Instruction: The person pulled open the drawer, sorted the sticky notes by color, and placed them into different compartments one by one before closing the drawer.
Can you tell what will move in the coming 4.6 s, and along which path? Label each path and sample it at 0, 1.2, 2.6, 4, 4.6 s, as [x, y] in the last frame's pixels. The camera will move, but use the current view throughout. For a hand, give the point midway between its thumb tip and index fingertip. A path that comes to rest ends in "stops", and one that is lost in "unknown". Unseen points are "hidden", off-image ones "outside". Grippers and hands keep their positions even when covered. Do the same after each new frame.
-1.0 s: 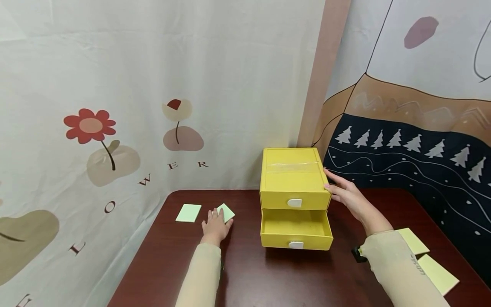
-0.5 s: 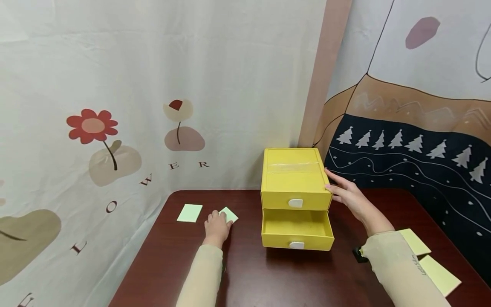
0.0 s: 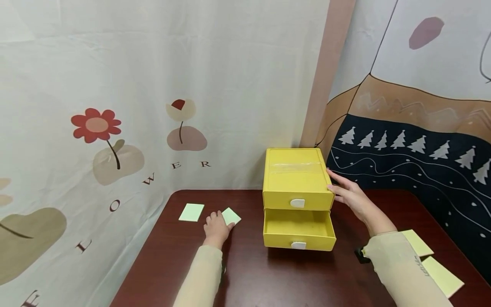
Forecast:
green sticky note pad with white printed back: [230, 217] [236, 218] [237, 210] [245, 211] [250, 217]
left hand: [219, 217] [224, 215] [227, 216] [232, 220] [236, 226]

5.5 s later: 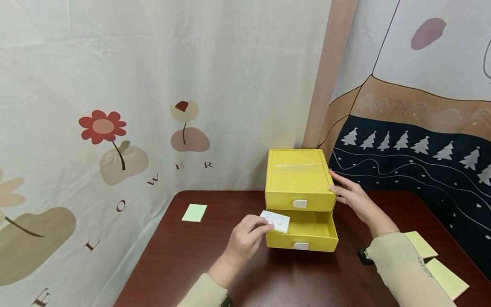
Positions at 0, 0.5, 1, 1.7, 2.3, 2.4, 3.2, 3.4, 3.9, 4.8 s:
green sticky note pad with white printed back: [275, 222] [283, 220] [288, 218] [298, 222] [300, 224] [300, 225] [300, 225] [300, 225] [300, 224] [296, 227]
left hand: [261, 227] [271, 226] [275, 222] [285, 222] [289, 222] [289, 223] [285, 225] stops

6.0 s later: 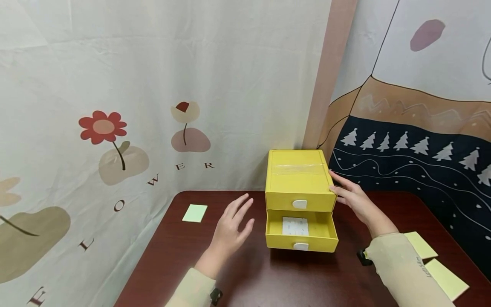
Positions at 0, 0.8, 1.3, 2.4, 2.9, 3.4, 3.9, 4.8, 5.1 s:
plain green sticky note pad: [195, 213] [195, 213] [195, 213] [197, 214] [203, 221] [202, 222] [202, 221] [210, 219] [211, 217]
left hand: [245, 210] [213, 202] [199, 206] [200, 225] [198, 227] [190, 226] [190, 224] [196, 218] [200, 218]

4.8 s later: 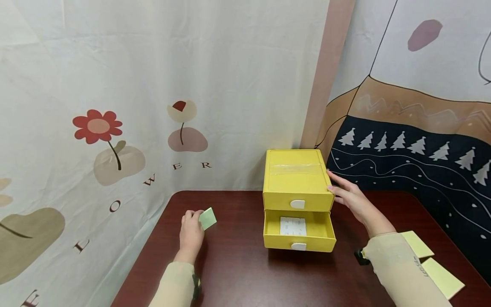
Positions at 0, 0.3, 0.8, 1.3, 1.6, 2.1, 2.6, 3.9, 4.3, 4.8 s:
plain green sticky note pad: [207, 219] [209, 217] [216, 212] [220, 210] [225, 209] [230, 211] [240, 214] [267, 221] [278, 222] [289, 225]
left hand: [193, 218] [197, 219] [203, 217] [208, 215] [212, 215] [216, 218] [226, 221] [253, 226] [263, 226] [275, 228]

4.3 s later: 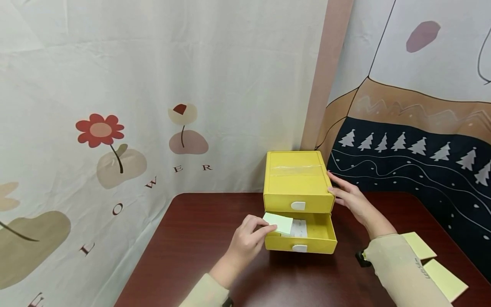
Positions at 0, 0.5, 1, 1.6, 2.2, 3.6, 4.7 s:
plain green sticky note pad: [278, 223] [289, 226] [292, 227] [293, 226] [293, 225] [318, 225] [311, 230]
left hand: [263, 228] [276, 229] [280, 229] [279, 228] [281, 226] [307, 224] [305, 227]

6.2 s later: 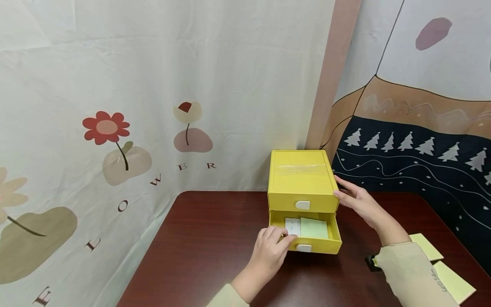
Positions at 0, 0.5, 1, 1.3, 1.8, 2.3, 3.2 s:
yellow drawer with white handle: [305, 238] [304, 235] [303, 229] [303, 228] stops
left hand: [287, 239] [286, 234] [285, 230] [286, 228] [285, 236] [285, 239] [286, 227]

